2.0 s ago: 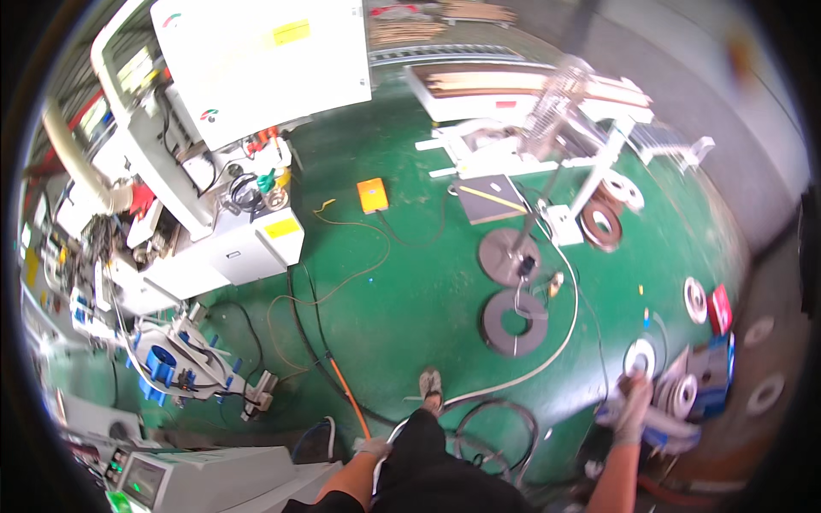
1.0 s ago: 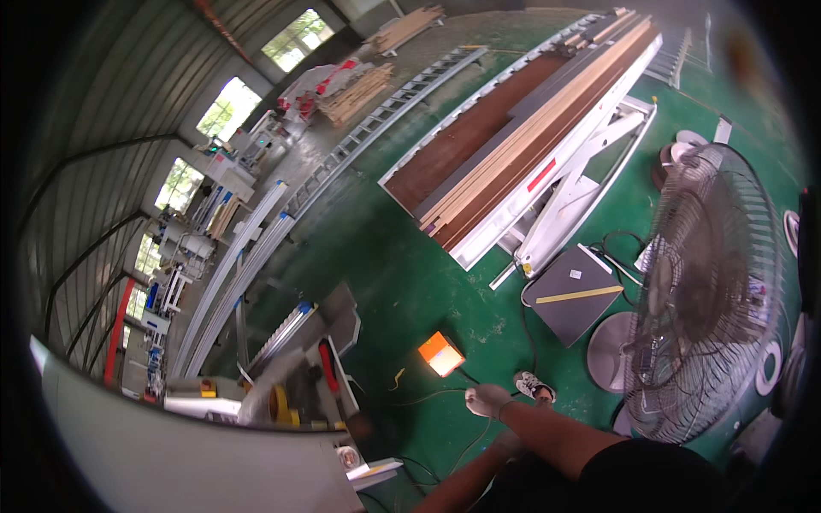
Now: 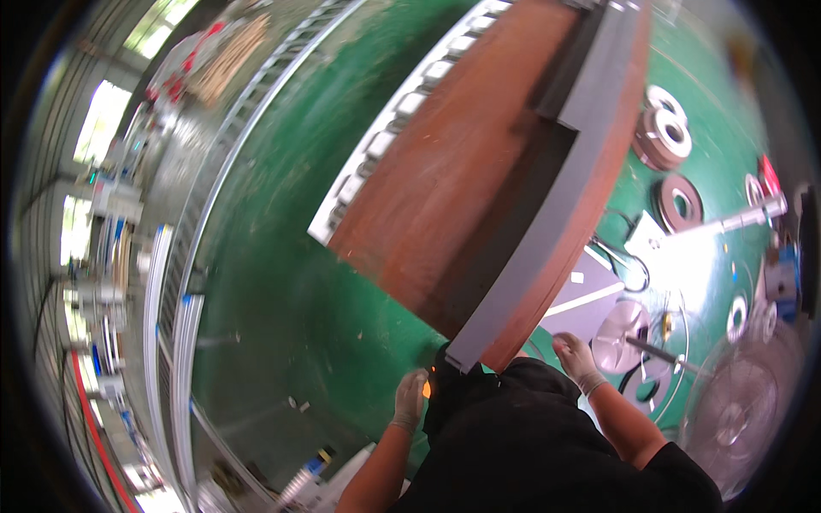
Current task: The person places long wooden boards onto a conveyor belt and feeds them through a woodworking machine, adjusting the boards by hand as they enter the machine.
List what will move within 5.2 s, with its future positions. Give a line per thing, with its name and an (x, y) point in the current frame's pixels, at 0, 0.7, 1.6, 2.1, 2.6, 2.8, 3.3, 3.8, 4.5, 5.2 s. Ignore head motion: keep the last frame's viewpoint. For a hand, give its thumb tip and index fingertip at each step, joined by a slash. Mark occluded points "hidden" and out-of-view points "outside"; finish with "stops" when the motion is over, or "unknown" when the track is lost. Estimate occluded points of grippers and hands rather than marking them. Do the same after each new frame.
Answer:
long dark grey board: (562, 199) (580, 147) (548, 241) (441, 404) (450, 407) (499, 342) (515, 323) (519, 316) (509, 337) (445, 447)
left hand: (422, 372)/(427, 368) (475, 333)/(483, 307) (459, 305)/(506, 306) (438, 370)/(468, 388) (416, 404)/(447, 424) (421, 399)/(457, 422) (436, 377)/(485, 386) (438, 380)/(486, 387) (439, 376)/(485, 386) (443, 394)/(478, 420)
right hand: (555, 342)/(555, 336) (486, 298)/(519, 283) (412, 393)/(452, 397) (359, 467)/(381, 483) (367, 483)/(377, 495) (370, 485)/(376, 493) (362, 493)/(368, 501) (362, 494)/(368, 503) (363, 491)/(369, 500) (380, 503)/outside

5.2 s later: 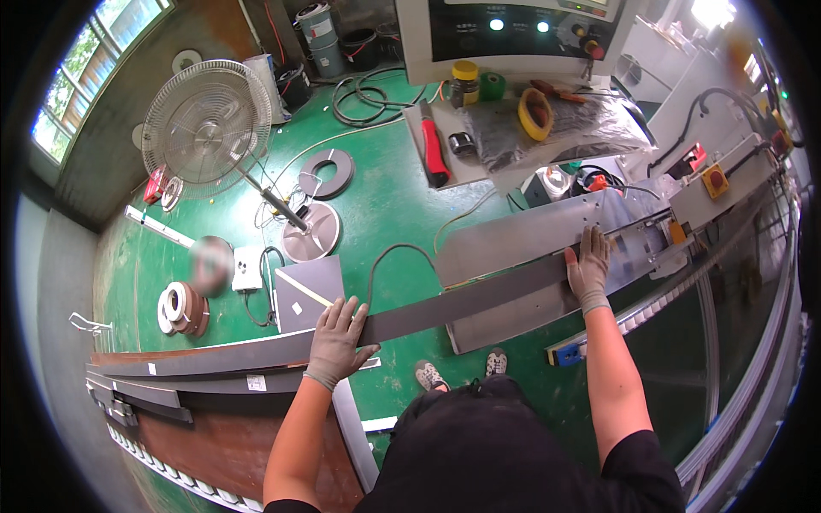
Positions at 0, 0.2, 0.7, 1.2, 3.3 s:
long dark grey board: (310, 344) (330, 333) (381, 322) (314, 342) hidden
long dark grey board: (205, 383) (205, 383) (205, 383) (205, 383) (187, 385)
stack of long grey boards: (208, 399) (208, 399) (208, 399) (208, 399) (189, 397)
left hand: (377, 349)/(363, 306) (402, 336)/(395, 296) (477, 314)/(484, 280) (494, 313)/(500, 276) (284, 365)/(280, 378)
right hand: (565, 250)/(588, 227) (573, 243)/(593, 222) (579, 243)/(592, 225) (597, 239)/(606, 222) unknown

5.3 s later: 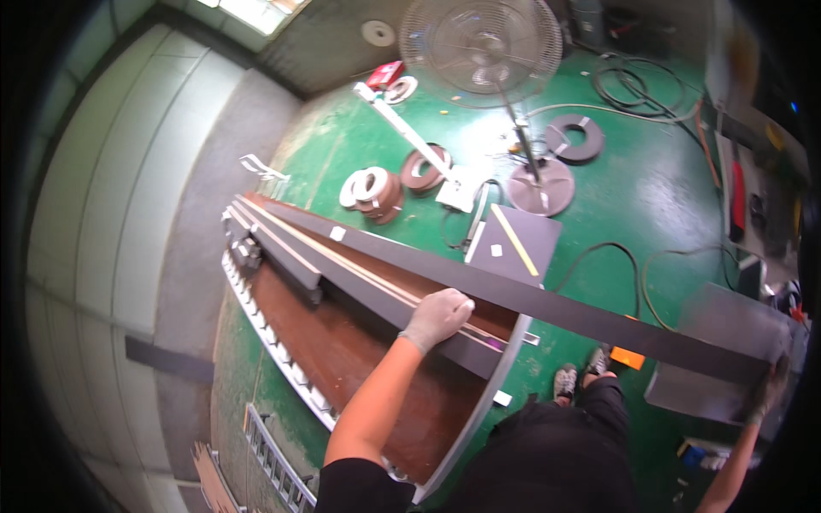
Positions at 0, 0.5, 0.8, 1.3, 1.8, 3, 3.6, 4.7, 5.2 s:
long dark grey board: (507, 292) (533, 300) (557, 311) (603, 320) (673, 346) (709, 353) (653, 328) (697, 348) (731, 358)
left hand: (468, 305)/(465, 311) (650, 388)/(666, 359) (683, 371)/(701, 336) (673, 369)/(697, 336) (695, 373)/(715, 343) (689, 372)/(709, 336) (725, 381)/(741, 345) (691, 369)/(710, 332) (732, 382)/(749, 351)
right hand: (775, 365)/(785, 355) (770, 362)/(782, 351) (764, 360)/(778, 351) (761, 373)/(773, 365) (746, 440)/(746, 439) (743, 441)/(743, 437) (752, 436)/(751, 434) (748, 442)/(747, 439) (755, 430)/(754, 423)

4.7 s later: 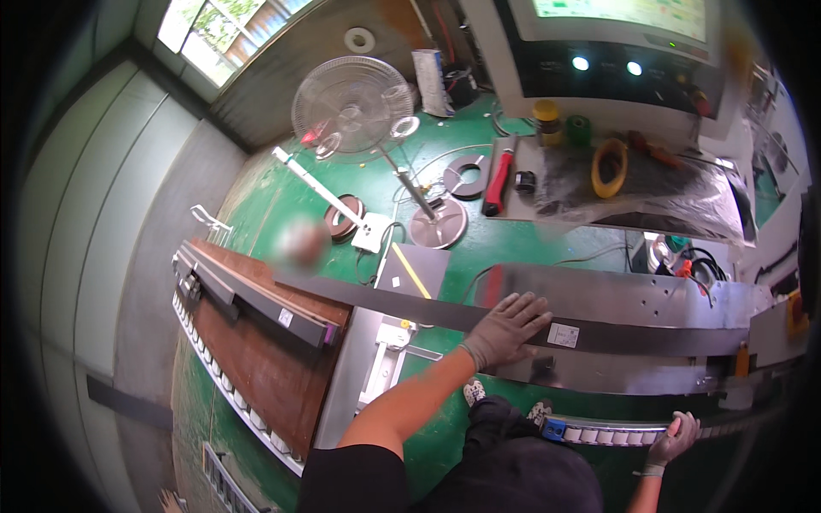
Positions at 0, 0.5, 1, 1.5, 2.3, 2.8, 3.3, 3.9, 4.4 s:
long dark grey board: (532, 330) (584, 334) (574, 336) (570, 331) (621, 338) (678, 338) (703, 334) (731, 335) hidden
left hand: (538, 352)/(551, 314) (602, 359)/(617, 324) (516, 353)/(525, 320) (585, 362)/(599, 329) (490, 345)/(499, 309) (558, 341)/(563, 305) (551, 336)/(558, 305) (548, 331)/(557, 298) (531, 362)/(540, 338)
right hand: (678, 418)/(677, 415) (668, 404)/(666, 397) (666, 378)/(655, 354) (679, 366)/(673, 347) (650, 374)/(659, 348) (644, 378)/(652, 351) (662, 388)/(665, 357) (692, 367)/(705, 343) (631, 348)/(641, 331)

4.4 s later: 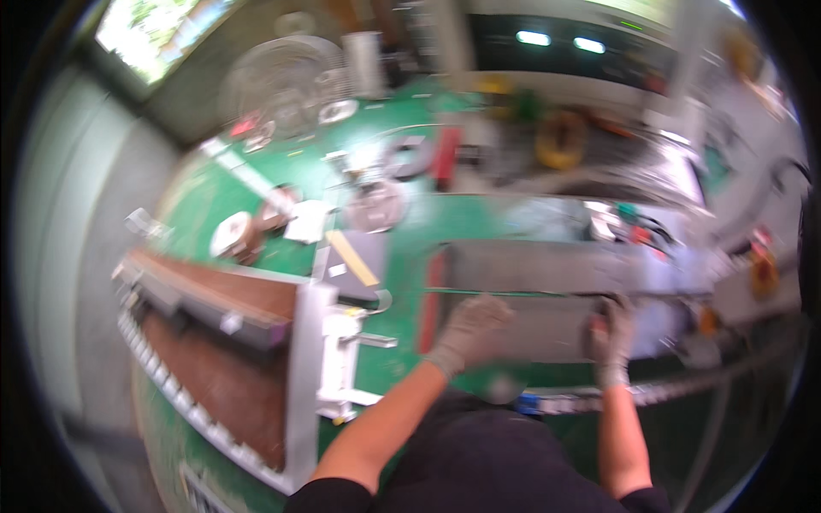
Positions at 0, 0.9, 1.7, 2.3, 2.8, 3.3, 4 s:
long dark grey board: (199, 308) (200, 305) (238, 312) (268, 302) (386, 318) (432, 314) (557, 328)
left hand: (496, 338)/(503, 314) (289, 347)/(290, 328) (341, 348)/(337, 312) (456, 366)/(457, 324) (454, 339)/(462, 304) (479, 332)/(494, 303) (580, 345)/(592, 316)
right hand: (596, 319)/(603, 303) (497, 327)/(511, 309) (582, 350)/(579, 340) (705, 342)/(699, 330) (611, 348)/(621, 337) (606, 346)/(618, 330) (653, 350)/(655, 332)

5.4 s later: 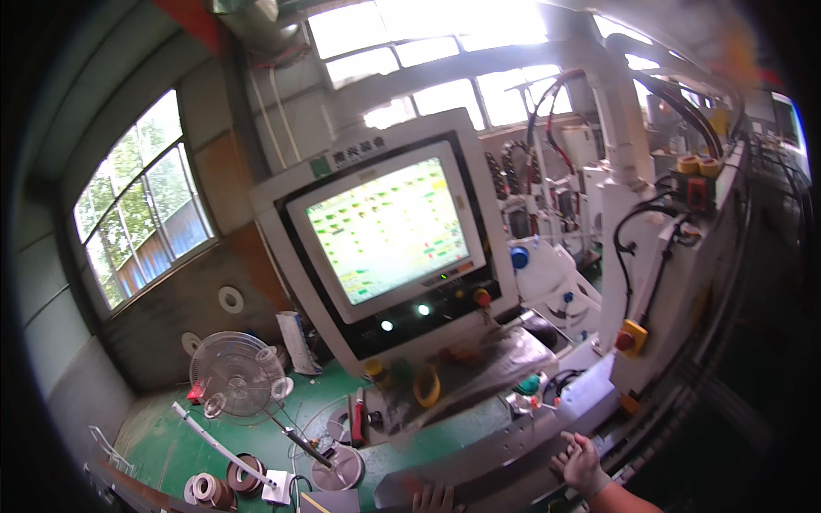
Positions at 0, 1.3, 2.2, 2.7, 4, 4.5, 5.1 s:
long dark grey board: (481, 486) (508, 471) (465, 494) (488, 485) (567, 433) (597, 410) hidden
left hand: (461, 507)/(447, 485) (470, 512)/(448, 487) outside/(460, 489) outside/(460, 493) (448, 496)/(431, 474) (451, 497)/(432, 476) outside
right hand: (576, 437)/(559, 435) (565, 447)/(562, 439) (571, 459)/(561, 450) (589, 444)/(578, 439) (558, 477)/(553, 464) (603, 432)/(593, 429) (513, 489)/(513, 481)

